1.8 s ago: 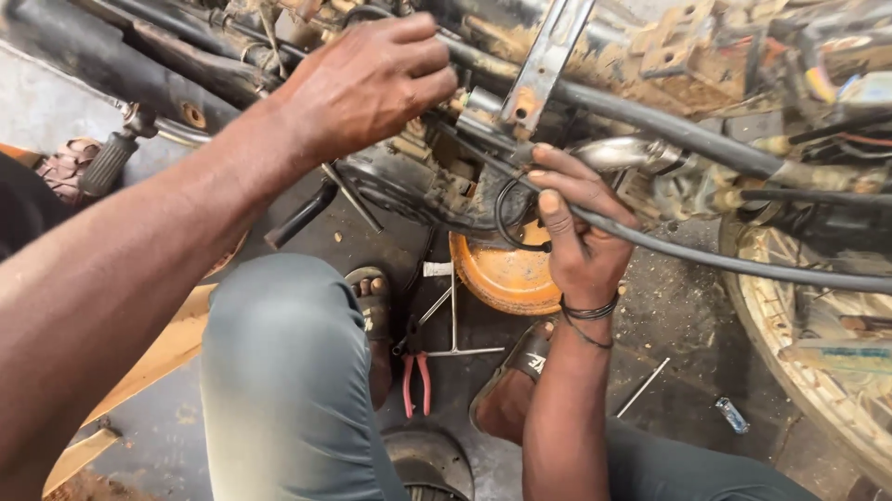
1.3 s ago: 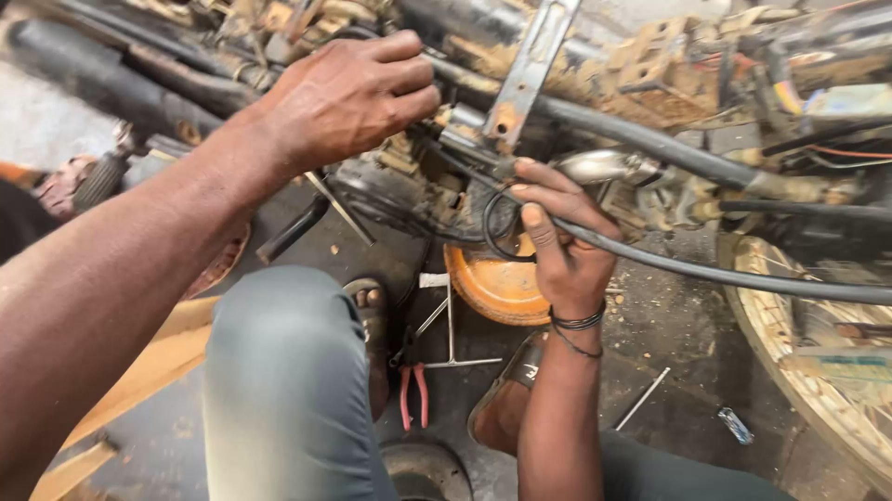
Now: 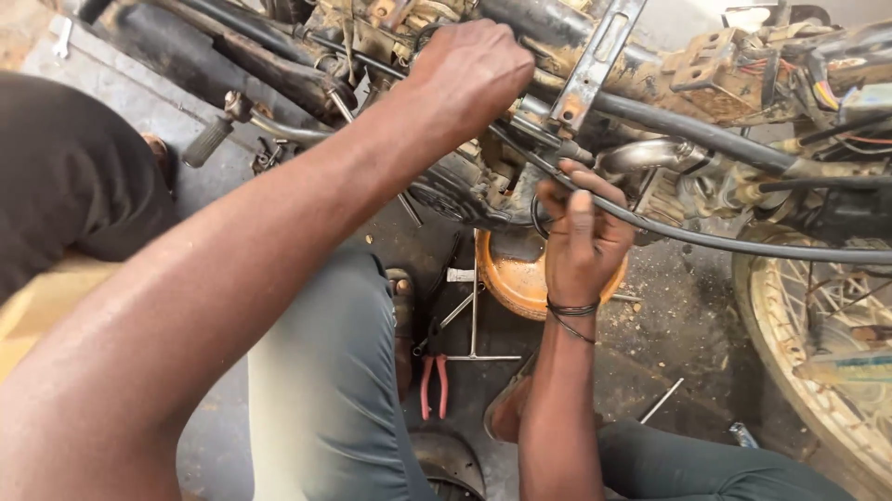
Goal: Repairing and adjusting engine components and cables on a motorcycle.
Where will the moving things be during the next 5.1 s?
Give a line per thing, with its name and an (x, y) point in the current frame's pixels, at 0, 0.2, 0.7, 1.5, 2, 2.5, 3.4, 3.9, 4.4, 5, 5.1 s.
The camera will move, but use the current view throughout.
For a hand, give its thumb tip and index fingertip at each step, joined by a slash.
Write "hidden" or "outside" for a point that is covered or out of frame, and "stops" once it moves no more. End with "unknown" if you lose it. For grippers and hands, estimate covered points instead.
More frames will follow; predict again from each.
long black cable: (683, 235) (680, 239) (662, 233) stops
green-handled screwdriver: hidden hidden hidden hidden hidden hidden hidden hidden (541, 396) (486, 306) (481, 305)
left hand: (488, 82)/(487, 81) (488, 80)/(488, 80) (497, 92)/(491, 82) (494, 69)/(490, 76) (509, 105)/(494, 96) (563, 186)/(564, 185) (603, 266)/(612, 264) unknown
right hand: (576, 196)/(573, 179) (567, 188)/(570, 171) (532, 187)/(535, 157) (504, 163)/(500, 130) (496, 206)/(490, 186) (456, 279)/(449, 284) (647, 228)/(647, 198) unknown

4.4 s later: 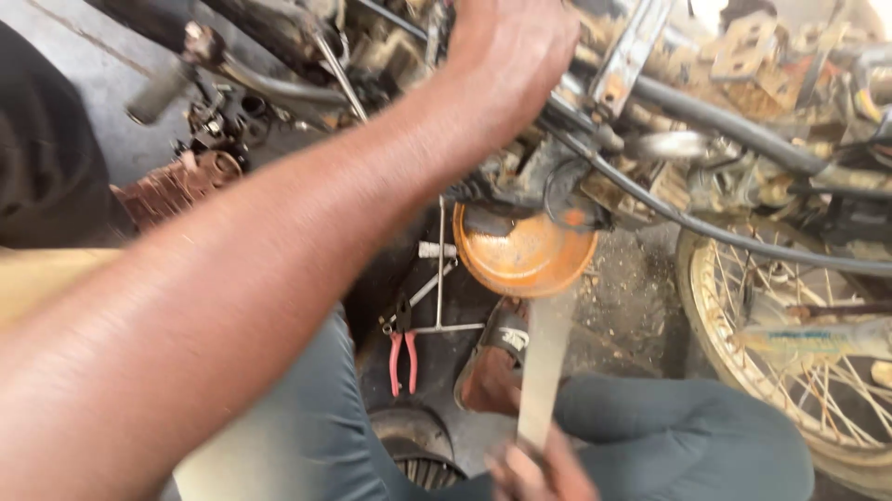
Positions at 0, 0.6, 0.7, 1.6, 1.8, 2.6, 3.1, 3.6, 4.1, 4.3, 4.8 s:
green-handled screwdriver: (541, 390) (487, 288) (481, 286) (468, 297) (458, 298) (456, 298) (456, 296) (473, 298) (475, 297) (466, 294) (476, 281)
left hand: (532, 48)/(537, 41) (534, 69)/(530, 70) (534, 69)/(533, 70) (533, 72)/(534, 68) (535, 65)/(537, 62) (531, 65)/(526, 64) (537, 59)/(533, 66) (530, 70)/(517, 74) (535, 70)/(529, 65) stops
right hand: (491, 434)/(498, 380) (463, 322)/(484, 287) (459, 322)/(481, 286) (454, 328)/(473, 295) (439, 325)/(464, 293) (446, 323)/(462, 292) (444, 321)/(461, 290) (462, 328)/(479, 292) (459, 329)/(478, 294) (448, 324)/(477, 289) (463, 328)/(478, 280)

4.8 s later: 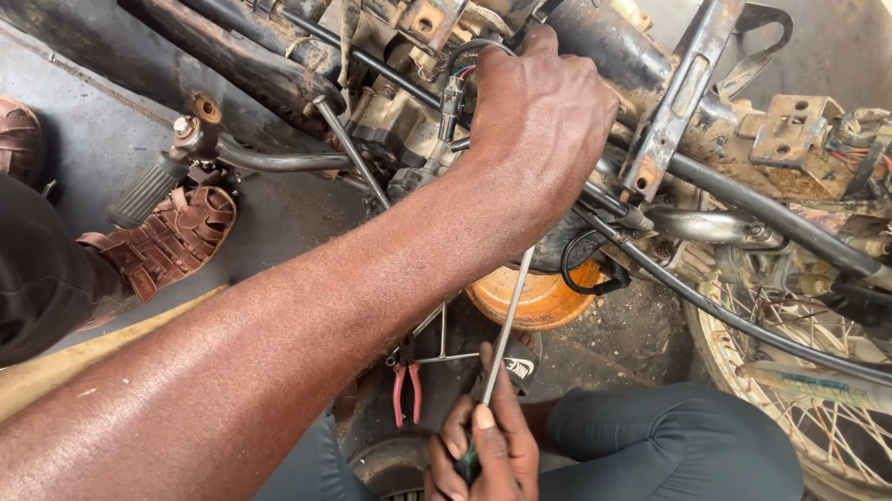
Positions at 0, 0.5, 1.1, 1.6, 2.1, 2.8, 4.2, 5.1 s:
long black cable: (694, 299) (694, 299) (694, 299) (694, 299) (722, 300) (790, 279) (634, 123) (666, 70)
green-handled screwdriver: (496, 365) (510, 356) (395, 366) (394, 399) stops
left hand: (560, 128)/(559, 128) (522, 94)/(524, 102) (493, 193)/(498, 148) (466, 169)/(467, 134) (483, 160)/(516, 104) (544, 114)/(543, 123) (510, 117)/(506, 88) (444, 82)/(436, 73)
right hand: (482, 416)/(495, 352) (497, 408)/(495, 350) (388, 369)/(395, 371) (600, 304)/(594, 284) (697, 297)/(699, 275) (733, 251)/(747, 237) (778, 134)/(747, 131) (636, 100)/(677, 65)

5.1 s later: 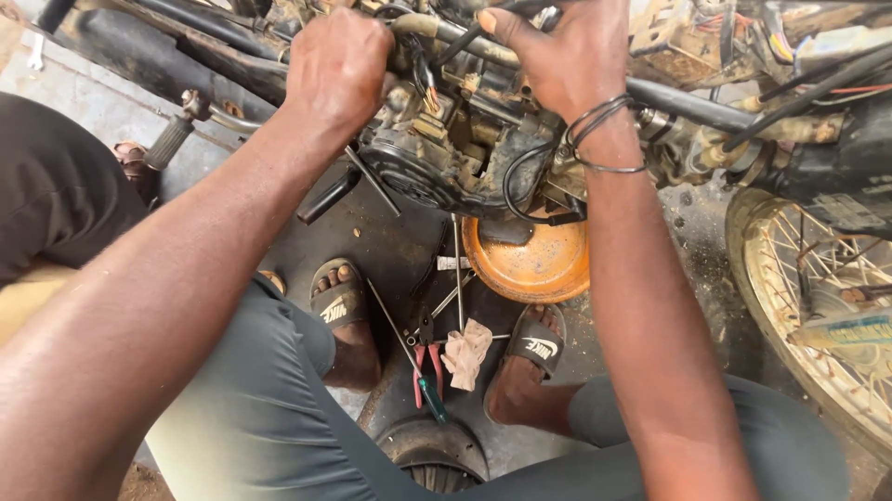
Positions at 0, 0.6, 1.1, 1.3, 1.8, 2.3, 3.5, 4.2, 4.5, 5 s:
long black cable: (523, 8) outside (635, 18) (633, 44) (653, 72) (668, 31) (673, 180) (683, 194) stops
left hand: (382, 64)/(374, 59) (405, 69)/(394, 62) (413, 84)/(396, 69) (410, 77)/(393, 72) (407, 82)/(407, 71) (447, 57)/(432, 21) (453, 55)/(477, 50) (474, 52)/(491, 39) (471, 88)/(484, 90) (457, 77)/(492, 76)
right hand: (482, 25)/outside (487, 34)/(496, 10) (483, 59)/(493, 28) (527, 47)/(531, 10) (551, 51)/(555, 36) (563, 19)/(560, 3) (636, 148)/(600, 149) (630, 148)/(627, 160) (614, 157)/(615, 166) (607, 153)/(613, 170)

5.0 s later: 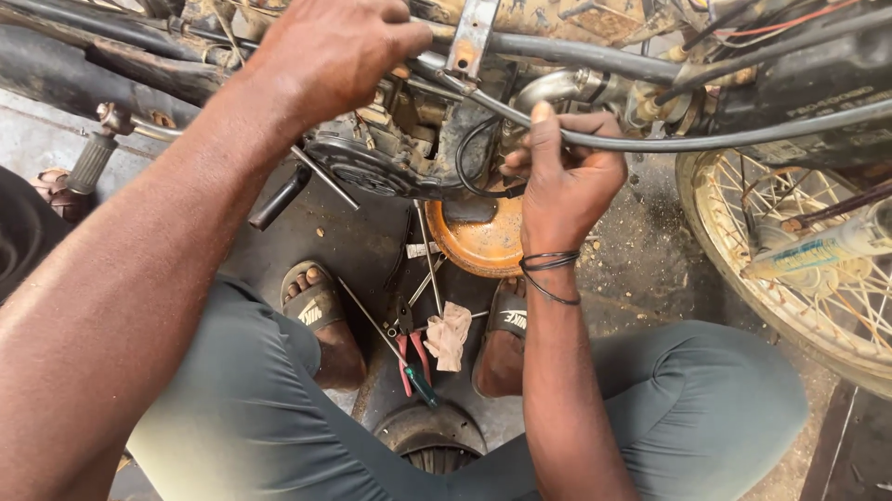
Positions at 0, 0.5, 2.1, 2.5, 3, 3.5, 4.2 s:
long black cable: (634, 145) (637, 139) (634, 132) (656, 137) (654, 93) (620, 75) (701, 77)
left hand: (382, 47)/(420, 41) (405, 79)/(435, 55) (424, 33)/(446, 25) (426, 43)/(443, 15) (415, 31)/(427, 1) unknown
right hand: (548, 108)/(557, 126) (536, 103)/(546, 118) (532, 85)/(547, 111) (584, 111)/(587, 107) (597, 76)/(592, 83) (586, 68)/(598, 74) (650, 90)/(651, 88)

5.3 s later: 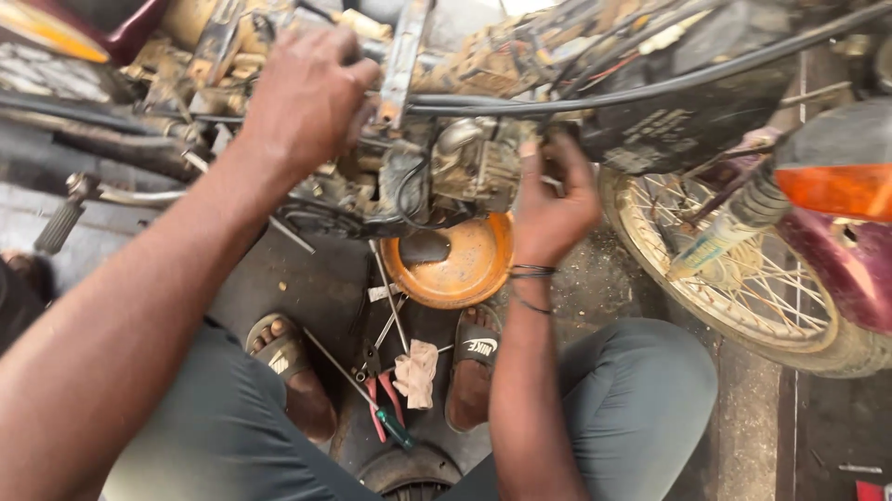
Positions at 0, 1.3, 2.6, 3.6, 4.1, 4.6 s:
left hand: (364, 103)/(365, 82) (539, 134)/(517, 132) (539, 150)/(519, 135) (519, 148)/(504, 149) (526, 165)/(515, 143) (543, 135)/(529, 131)
right hand: (539, 147)/(557, 135) (536, 161)/(539, 146) (538, 171)/(535, 155) (537, 182)/(531, 152) (515, 200)/(531, 167) (432, 243)/(432, 235)

